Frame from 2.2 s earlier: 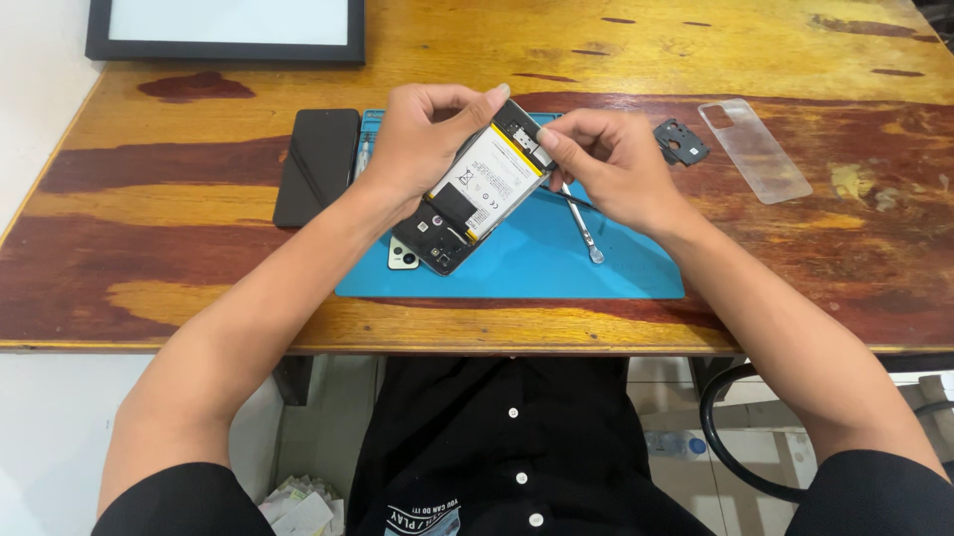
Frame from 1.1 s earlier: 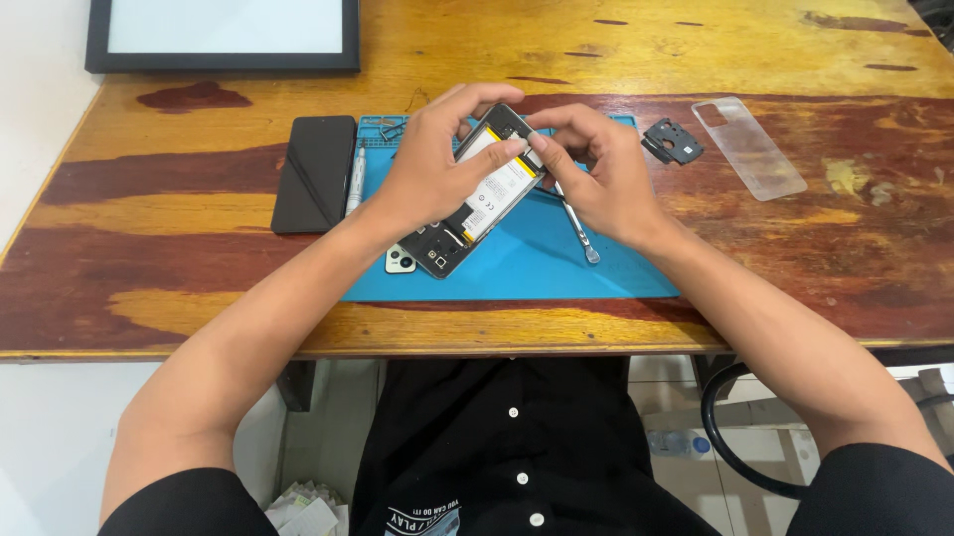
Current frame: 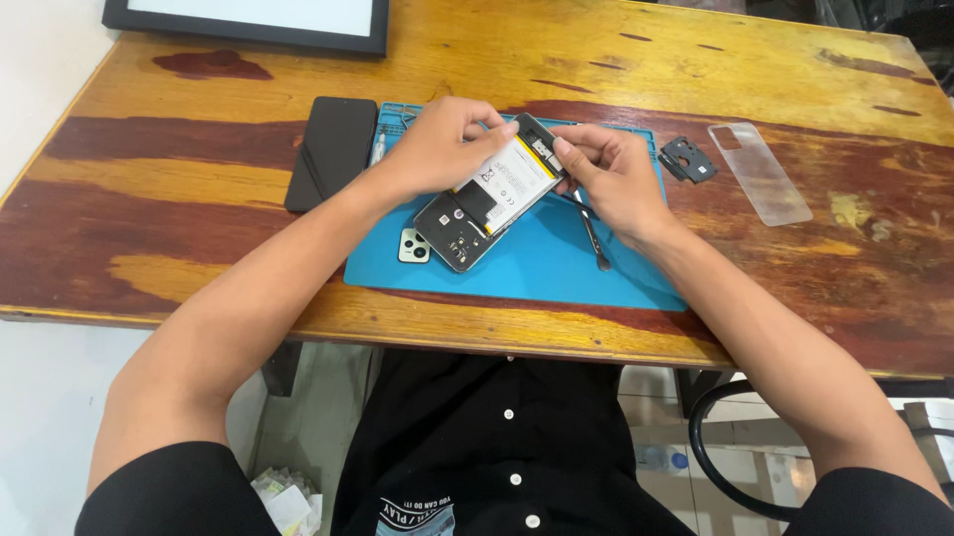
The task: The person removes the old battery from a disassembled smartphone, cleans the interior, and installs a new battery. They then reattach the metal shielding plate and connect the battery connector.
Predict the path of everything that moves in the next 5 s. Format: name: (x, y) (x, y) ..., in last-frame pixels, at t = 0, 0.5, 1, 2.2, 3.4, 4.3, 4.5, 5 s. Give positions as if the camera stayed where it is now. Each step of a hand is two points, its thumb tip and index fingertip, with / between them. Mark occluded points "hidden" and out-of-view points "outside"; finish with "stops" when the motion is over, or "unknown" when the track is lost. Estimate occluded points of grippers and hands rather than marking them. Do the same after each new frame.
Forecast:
opened smartphone with exposed battery: (490, 192) (491, 190) (484, 202) (483, 207) (558, 90) (535, 84) (534, 85) (548, 93)
left hand: (512, 133)/(507, 146) (517, 132)/(527, 108) (523, 119)/(525, 133) (523, 130)/(523, 131) (512, 102)/(513, 119) (511, 121)/(492, 89) (512, 121)/(492, 91) (518, 120)/(503, 103)
right hand: (555, 146)/(539, 136) (556, 144)/(546, 135) (549, 151)/(539, 141) (546, 156)/(533, 172) (650, 82)/(626, 90) (622, 97)/(601, 103) (637, 90)/(603, 100) (633, 84)/(625, 111)

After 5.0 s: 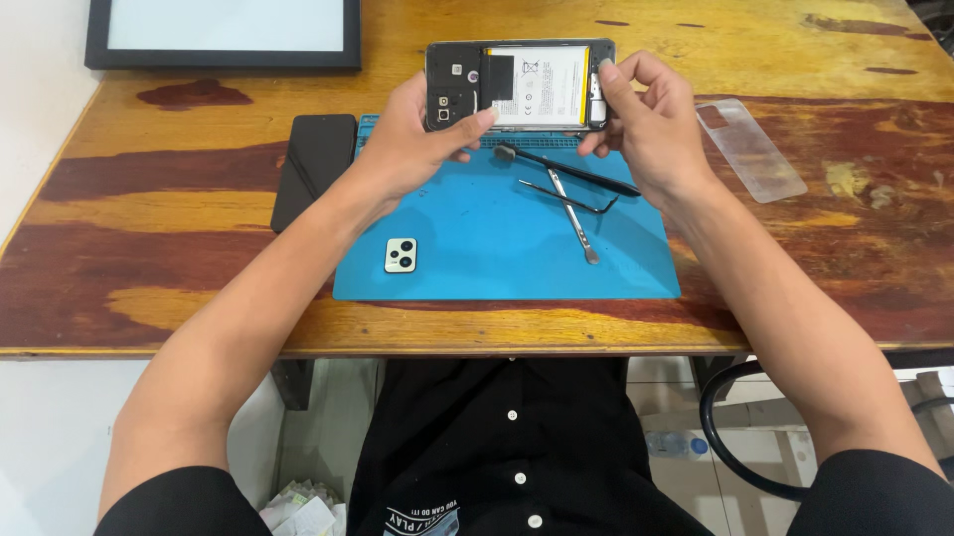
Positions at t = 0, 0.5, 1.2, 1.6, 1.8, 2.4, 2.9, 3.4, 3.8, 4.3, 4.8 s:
opened smartphone with exposed battery: (520, 85) (508, 100) (525, 110) (510, 169) (509, 205) (495, 237) (495, 236) (483, 234) stops
thin black cable: (566, 199) (566, 199) (566, 199) hidden hidden hidden (572, 191) (550, 214) (513, 233) stops
left hand: (491, 116)/(478, 100) (486, 103)/(474, 106) (442, 57)/(466, 99) (465, 159)/(463, 142) (436, 250)/(447, 187) (452, 255)/(452, 195) (454, 276)/(475, 203) (431, 274)/(459, 198) (441, 268)/(470, 224) (447, 269)/(474, 229) (462, 262)/(477, 231)
right hand: (606, 67)/(602, 95) (600, 75)/(593, 113) (614, 64)/(591, 103) (543, 217)/(559, 124) (550, 251)/(564, 160) (538, 287)/(552, 205) (611, 216)/(596, 193) (595, 217)/(578, 212) (568, 235)/(547, 236) (553, 266)/(548, 244) (537, 258)/(534, 238)

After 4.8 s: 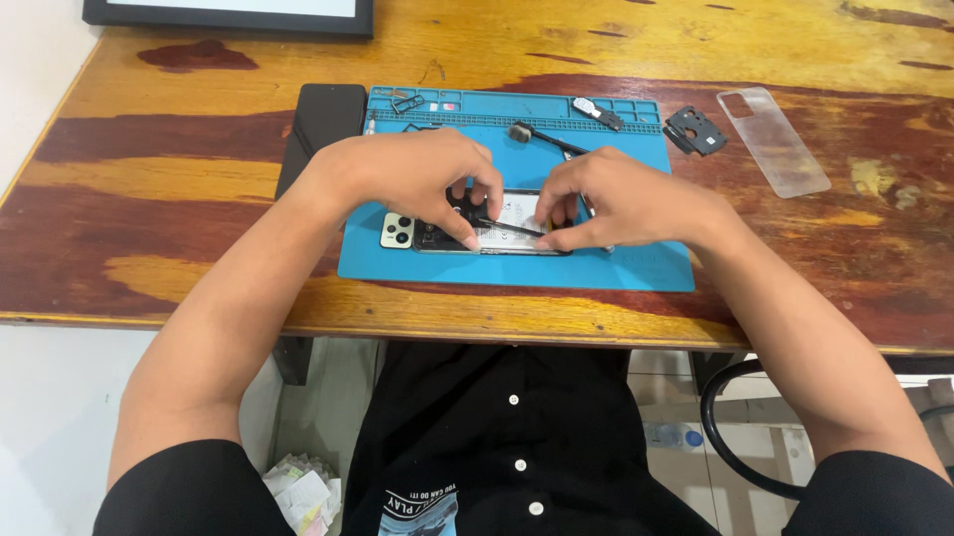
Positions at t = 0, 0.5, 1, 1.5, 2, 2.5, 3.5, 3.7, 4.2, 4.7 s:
thin black cable: (520, 229) (521, 222) (515, 213) (514, 242) (508, 245) stops
left hand: (471, 251)/(487, 219) (478, 249)/(489, 221) (472, 234)/(481, 210) (450, 225)/(497, 171) (450, 225)/(490, 160) (450, 224)/(486, 148) (443, 245)/(494, 166) (444, 245)/(493, 169) (446, 246)/(493, 175) (459, 249)/(497, 178)
right hand: (547, 249)/(545, 229) (549, 240)/(546, 222) (542, 224)/(534, 212) (543, 250)/(524, 237) (538, 253)/(523, 241) stops

